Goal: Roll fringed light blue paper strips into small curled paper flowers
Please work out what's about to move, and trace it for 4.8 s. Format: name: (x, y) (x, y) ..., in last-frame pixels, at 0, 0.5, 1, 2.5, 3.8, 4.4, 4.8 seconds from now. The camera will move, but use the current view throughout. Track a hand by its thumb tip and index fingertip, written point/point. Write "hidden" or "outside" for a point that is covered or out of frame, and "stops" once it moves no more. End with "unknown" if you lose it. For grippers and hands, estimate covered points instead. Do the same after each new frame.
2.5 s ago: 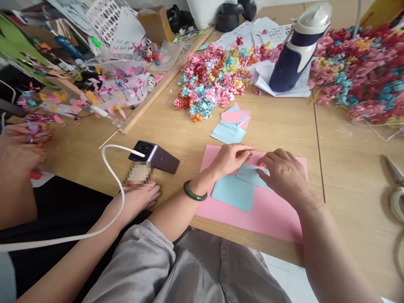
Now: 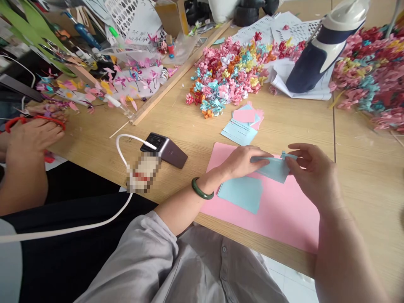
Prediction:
left hand: (270, 162)/(276, 158) (267, 158)/(269, 155) (261, 156)/(268, 149) (270, 165)/(281, 154) (265, 160)/(271, 154) (266, 147)/(270, 148) (269, 158)/(269, 161)
right hand: (286, 159)/(288, 148) (290, 158)/(285, 151) (291, 156)/(284, 151) (287, 150)/(285, 149) (291, 158)/(286, 157) (275, 162)/(275, 166) (271, 162)/(272, 160)

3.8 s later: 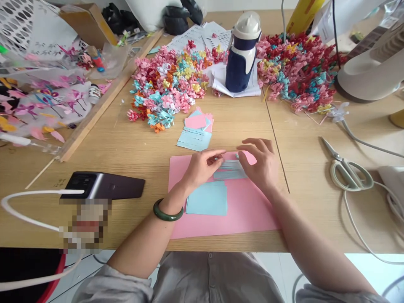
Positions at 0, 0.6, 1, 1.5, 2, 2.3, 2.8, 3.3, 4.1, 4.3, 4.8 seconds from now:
left hand: (222, 160)/(226, 152) (217, 149)/(223, 148) (225, 157)/(226, 159) (226, 156)/(230, 160) (226, 157)/(232, 156) (229, 161)/(230, 158) (227, 158)/(227, 160) (223, 157)/(227, 156) (228, 156)/(231, 156) (228, 159)/(230, 158) (225, 157)/(228, 156)
right hand: (242, 152)/(238, 151) (231, 159)/(232, 163) (227, 160)/(228, 158) (229, 157)/(233, 161) (230, 157)/(233, 161) (227, 158)/(233, 162) (228, 158)/(230, 162) (231, 158)/(231, 162) (234, 159)/(233, 164) stops

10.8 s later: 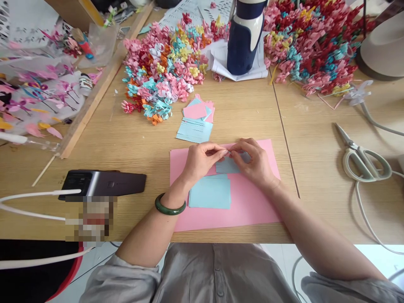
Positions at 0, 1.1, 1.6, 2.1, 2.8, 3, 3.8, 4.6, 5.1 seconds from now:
left hand: (228, 151)/(228, 154) (226, 150)/(228, 153) (227, 151)/(224, 155) (224, 148)/(227, 151) (225, 148)/(228, 150) (224, 144)/(228, 146) (227, 151)/(225, 155) (228, 156)/(221, 157) (227, 156)/(221, 154)
right hand: (234, 152)/(230, 153) (233, 151)/(230, 152) (231, 153)/(227, 154) (234, 151)/(231, 153) (231, 151)/(229, 152) (234, 150)/(232, 154) (231, 153)/(228, 153) (231, 156)/(226, 158) (226, 158)/(224, 159)

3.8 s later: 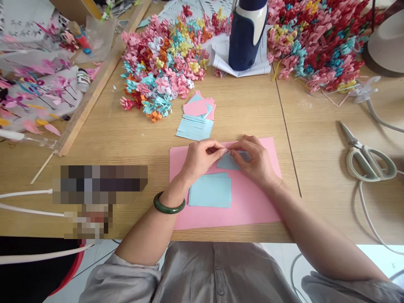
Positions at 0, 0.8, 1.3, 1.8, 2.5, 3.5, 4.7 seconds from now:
left hand: (228, 149)/(226, 153) (229, 154)/(222, 155) (228, 154)/(222, 152) (231, 147)/(235, 148) (230, 141)/(231, 147) (229, 143)/(230, 147) (233, 152)/(231, 151)
right hand: (232, 151)/(229, 151) (232, 154)/(226, 157) (227, 157)/(225, 158) (238, 143)/(235, 147) (250, 131)/(245, 140) (244, 140)/(240, 140) (233, 147)/(235, 158)

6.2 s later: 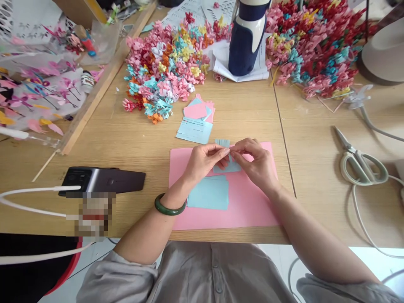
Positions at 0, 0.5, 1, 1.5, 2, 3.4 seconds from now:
fringed light blue paper piece: (226, 158) (227, 156) (228, 156) (227, 155) (227, 155) (223, 143)
left hand: (231, 149)/(229, 156) (231, 152)/(228, 151) (231, 156)/(231, 149) (231, 152)/(230, 143) (230, 154)/(230, 140) (232, 148)/(227, 131)

